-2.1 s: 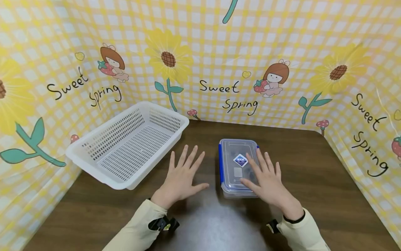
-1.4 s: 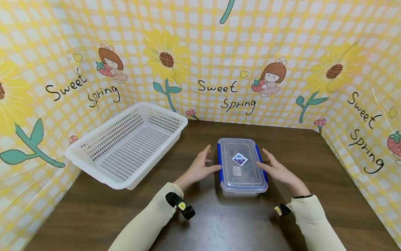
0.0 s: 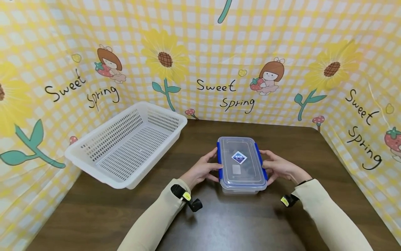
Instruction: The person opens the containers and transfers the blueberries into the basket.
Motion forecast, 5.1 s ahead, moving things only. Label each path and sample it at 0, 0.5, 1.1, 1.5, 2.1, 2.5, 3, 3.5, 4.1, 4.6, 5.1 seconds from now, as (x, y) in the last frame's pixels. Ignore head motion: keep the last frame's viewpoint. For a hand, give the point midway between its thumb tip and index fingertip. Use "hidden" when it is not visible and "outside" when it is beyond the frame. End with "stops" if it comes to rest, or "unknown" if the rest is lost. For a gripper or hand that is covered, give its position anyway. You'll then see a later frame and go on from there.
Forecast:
left hand: (214, 156) (214, 156) (214, 156) (213, 156) (213, 156) (212, 157) (213, 157) (215, 156) (211, 161) (208, 163) (205, 160)
right hand: (252, 158) (251, 158) (250, 157) (252, 159) (252, 167) (256, 156) (250, 161) (250, 161) (251, 162) stops

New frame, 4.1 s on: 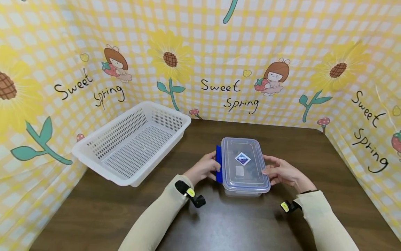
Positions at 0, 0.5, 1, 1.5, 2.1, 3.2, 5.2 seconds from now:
clear plastic lid with blue diamond label: (244, 162) (244, 162) (244, 162) (243, 163) (243, 162) (250, 155) (308, 205)
left hand: (214, 160) (211, 163) (208, 160) (216, 169) (218, 171) (223, 165) (281, 211)
right hand: (254, 162) (254, 163) (256, 163) (260, 171) (257, 175) (264, 170) unknown

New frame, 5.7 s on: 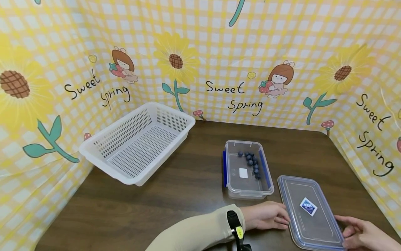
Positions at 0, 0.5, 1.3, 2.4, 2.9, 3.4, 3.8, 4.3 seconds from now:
left hand: (284, 213) (283, 213) (260, 169) (239, 145) (237, 151) (236, 149) (235, 151) (238, 155)

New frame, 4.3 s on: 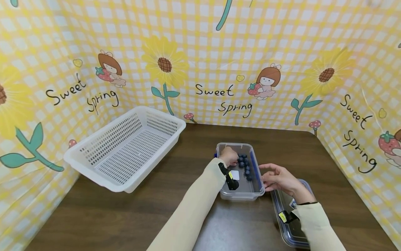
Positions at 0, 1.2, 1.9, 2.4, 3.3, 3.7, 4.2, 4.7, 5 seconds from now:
blueberry: hidden (237, 149) (217, 129) (177, 122) (154, 139) stops
left hand: (229, 157) (232, 144) (209, 127) (171, 121) (141, 124) (146, 122) (180, 130) (215, 155) (226, 165)

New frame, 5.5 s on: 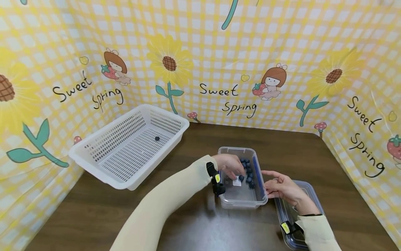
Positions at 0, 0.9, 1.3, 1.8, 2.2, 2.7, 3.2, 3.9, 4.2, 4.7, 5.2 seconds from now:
blueberry: (241, 178) (241, 179) (244, 175) (242, 161) (226, 139) (185, 120) (156, 125) (152, 142) stops
left hand: (238, 174) (237, 177) (239, 174) (234, 158) (218, 138) (178, 119) (152, 123) (146, 132) (151, 127) (178, 121) (215, 141)

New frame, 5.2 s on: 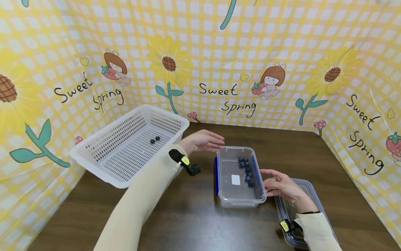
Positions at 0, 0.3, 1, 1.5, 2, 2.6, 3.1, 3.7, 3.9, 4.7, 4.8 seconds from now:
blueberry: (247, 178) (247, 178) hidden hidden hidden hidden (248, 171) (230, 147) (219, 138) (172, 120) (166, 120)
left hand: (215, 140) (230, 155) (241, 177) (245, 181) (248, 184) (247, 182) (241, 170) (223, 146) (212, 137) (167, 120) (162, 119)

